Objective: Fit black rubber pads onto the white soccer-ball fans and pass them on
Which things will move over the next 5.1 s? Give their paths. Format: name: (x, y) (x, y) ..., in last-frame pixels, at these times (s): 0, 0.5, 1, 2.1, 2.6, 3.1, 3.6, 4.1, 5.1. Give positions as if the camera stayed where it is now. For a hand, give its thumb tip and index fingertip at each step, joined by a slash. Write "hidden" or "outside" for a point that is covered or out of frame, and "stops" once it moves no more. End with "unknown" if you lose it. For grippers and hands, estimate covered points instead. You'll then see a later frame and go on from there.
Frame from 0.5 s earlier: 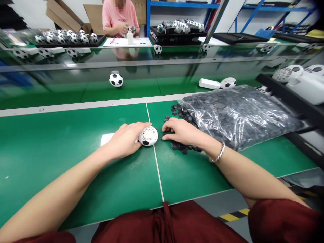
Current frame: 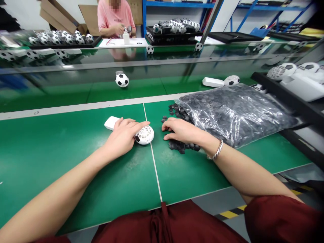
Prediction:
black rubber pad: hidden (160, 135) (151, 140) (149, 140) (148, 142) (148, 143) (143, 143) (139, 145) hidden
black rubber pad: hidden hidden hidden hidden hidden hidden (163, 124) (155, 129) (151, 141)
left hand: (130, 134)/(148, 124) (130, 135)/(148, 124) (151, 149)/(149, 124) (153, 143)/(150, 127) (152, 143)/(150, 127) (150, 150)/(151, 127) (151, 148)/(153, 129) (151, 154)/(154, 134) (153, 145)/(154, 129)
right hand: (164, 139)/(163, 133) (161, 137)/(159, 137) (153, 141)/(153, 142) (150, 141)/(146, 128) (149, 142)/(146, 128) (167, 120)/(166, 118) (163, 124)/(162, 123) (157, 129)/(157, 129) (152, 142)/(155, 140)

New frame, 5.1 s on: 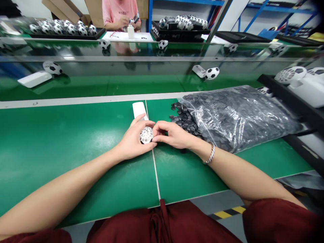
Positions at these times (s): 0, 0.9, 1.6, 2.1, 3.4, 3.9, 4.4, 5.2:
white soccer-ball handheld fan: (144, 128) (147, 128) (148, 124) (151, 124) (152, 126) (150, 127) (148, 127) (131, 106)
black rubber pad: (152, 138) (151, 142) (142, 136) (135, 137) hidden hidden hidden hidden
black rubber pad: hidden (165, 123) (161, 120) (151, 131) hidden hidden hidden hidden
left hand: (154, 142)/(155, 127) (154, 148)/(154, 131) (149, 140)/(150, 123) (143, 139)/(150, 125) (154, 139)/(151, 121) unknown
right hand: (153, 140)/(157, 138) (169, 124)/(168, 122) (165, 123)/(160, 122) (155, 133)/(151, 134) unknown

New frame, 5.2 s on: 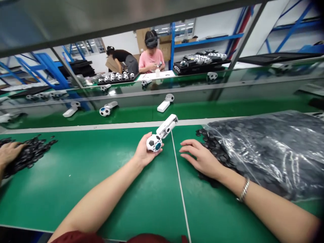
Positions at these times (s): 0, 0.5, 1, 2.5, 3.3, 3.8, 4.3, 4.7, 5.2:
white soccer-ball handheld fan: (161, 134) (157, 135) (158, 134) (162, 130) (182, 106) stops
left hand: (152, 133)/(158, 137) (149, 132)/(158, 134) (146, 131)/(158, 133) (166, 133)/(161, 127) (172, 121)/(166, 111) (170, 129)/(167, 124) stops
right hand: (184, 154)/(180, 152) (182, 157)/(180, 157) (181, 159)/(180, 160) (181, 159)/(179, 160) (179, 157)/(179, 159) (183, 150)/(183, 150) stops

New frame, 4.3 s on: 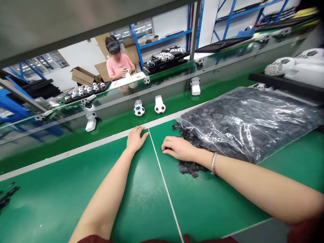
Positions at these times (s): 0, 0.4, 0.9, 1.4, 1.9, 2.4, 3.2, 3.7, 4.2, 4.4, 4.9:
left hand: (148, 133)/(146, 128) (148, 133)/(145, 128) (148, 133)/(145, 128) (152, 135)/(150, 128) (160, 140)/(165, 135) (160, 140)/(165, 135) (191, 166)/(195, 155) (196, 172)/(199, 155) (193, 169)/(198, 151) (174, 150)/(176, 136) (152, 135)/(150, 124)
right hand: (163, 152)/(163, 152) (163, 152)/(163, 152) (163, 152)/(163, 152) (162, 155)/(159, 146) (162, 154)/(162, 148) (162, 154)/(162, 147) (167, 160)/(158, 148) unknown

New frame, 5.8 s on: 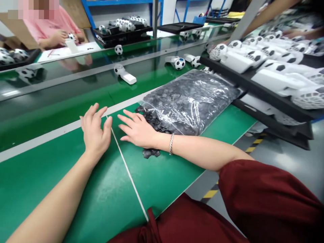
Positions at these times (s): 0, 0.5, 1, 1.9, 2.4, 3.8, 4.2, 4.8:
left hand: (112, 120)/(109, 107) (144, 145)/(147, 131) (139, 138)/(143, 126) (97, 132)/(95, 121) (94, 118)/(85, 100) unknown
right hand: (120, 140)/(120, 127) (125, 143)/(119, 135) (127, 140)/(120, 134) (125, 144)/(122, 134) (125, 145)/(122, 134) unknown

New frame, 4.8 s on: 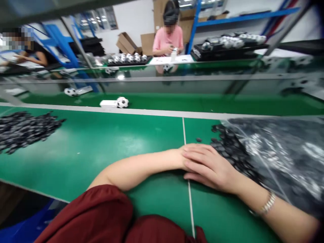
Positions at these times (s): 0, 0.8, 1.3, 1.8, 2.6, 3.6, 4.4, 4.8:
left hand: (215, 158)/(210, 148) (198, 159)/(197, 152) unknown
right hand: (189, 173)/(184, 164) (189, 175)/(183, 160) (191, 175)/(183, 154) (195, 157)/(190, 135) (194, 147)/(193, 137) (198, 144)/(197, 143) (198, 144)/(197, 143) (198, 144)/(198, 140)

